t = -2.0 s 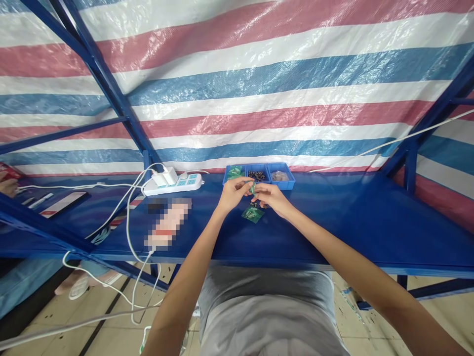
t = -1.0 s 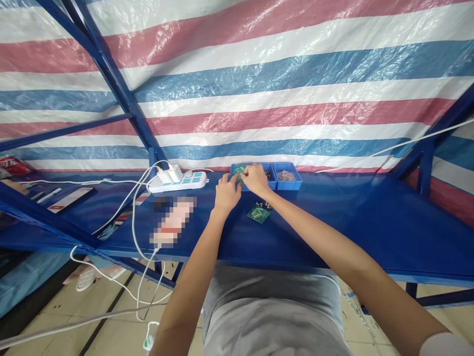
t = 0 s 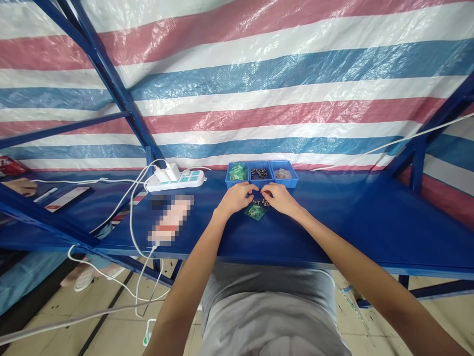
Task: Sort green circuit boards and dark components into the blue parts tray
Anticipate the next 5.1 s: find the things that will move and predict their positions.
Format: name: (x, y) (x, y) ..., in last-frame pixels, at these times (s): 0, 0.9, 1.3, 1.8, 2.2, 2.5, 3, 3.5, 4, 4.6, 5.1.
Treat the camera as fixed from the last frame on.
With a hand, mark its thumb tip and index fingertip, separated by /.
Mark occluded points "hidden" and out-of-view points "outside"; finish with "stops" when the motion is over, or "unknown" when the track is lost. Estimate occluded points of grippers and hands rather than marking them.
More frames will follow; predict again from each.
left hand: (252, 195)/(259, 191) (261, 202)/(262, 203) (260, 202)/(261, 203) (257, 197)/(259, 195) (258, 195)/(260, 193) (260, 193)/(262, 191) (257, 188)/(262, 187) stops

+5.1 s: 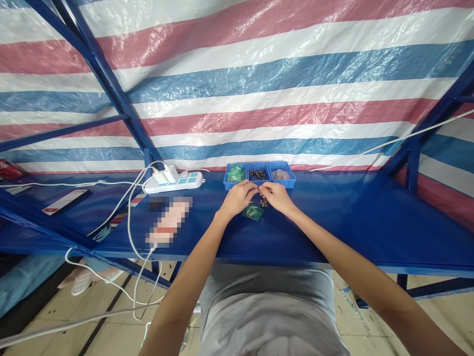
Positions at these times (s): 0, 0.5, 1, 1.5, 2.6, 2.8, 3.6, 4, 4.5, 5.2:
left hand: (257, 190)/(258, 191) (255, 190)/(259, 189) (255, 189)/(259, 186) (255, 189)/(258, 186) (255, 188)/(257, 190) (253, 187)/(256, 189) (254, 199)/(255, 197) (252, 201)/(256, 200) (248, 200)/(252, 199) (252, 194)/(256, 194)

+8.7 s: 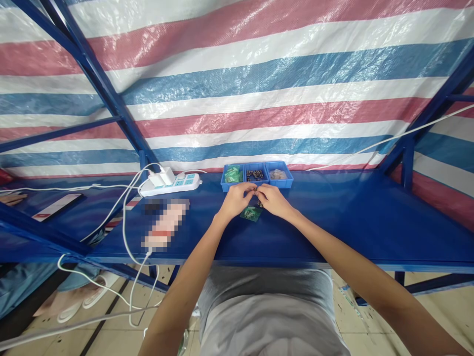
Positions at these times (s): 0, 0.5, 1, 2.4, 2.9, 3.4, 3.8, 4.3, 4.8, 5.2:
left hand: (253, 192)/(258, 188) (254, 190)/(258, 187) (253, 191)/(258, 187) (256, 190)/(255, 192) (256, 190)/(255, 192) (248, 191)/(249, 192) (249, 194)/(250, 195) stops
right hand: (258, 192)/(257, 199) (257, 191)/(258, 197) (256, 191)/(259, 197) (258, 191)/(252, 192) (258, 190)/(251, 191) (262, 171)/(259, 161) (262, 196)/(257, 197) stops

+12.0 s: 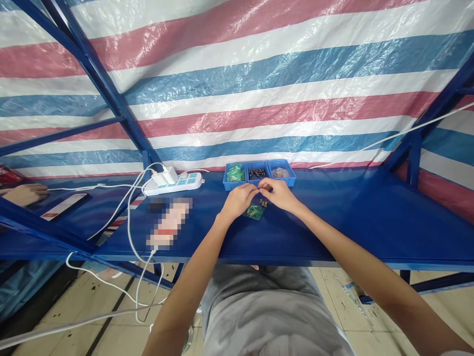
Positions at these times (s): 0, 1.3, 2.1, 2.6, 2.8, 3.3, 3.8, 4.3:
small dark component: (259, 189) (268, 181) hidden hidden hidden hidden hidden hidden
left hand: (258, 190)/(258, 195) (250, 192)/(254, 193) (249, 192)/(252, 193) (250, 193)/(253, 194) (250, 194)/(253, 195) (257, 197)/(257, 196) (259, 195)/(258, 197) (259, 193)/(258, 196)
right hand: (261, 191)/(259, 191) (269, 182)/(267, 185) (263, 204)/(259, 202) (265, 202)/(261, 204) (265, 202)/(260, 204) (263, 194)/(258, 193) stops

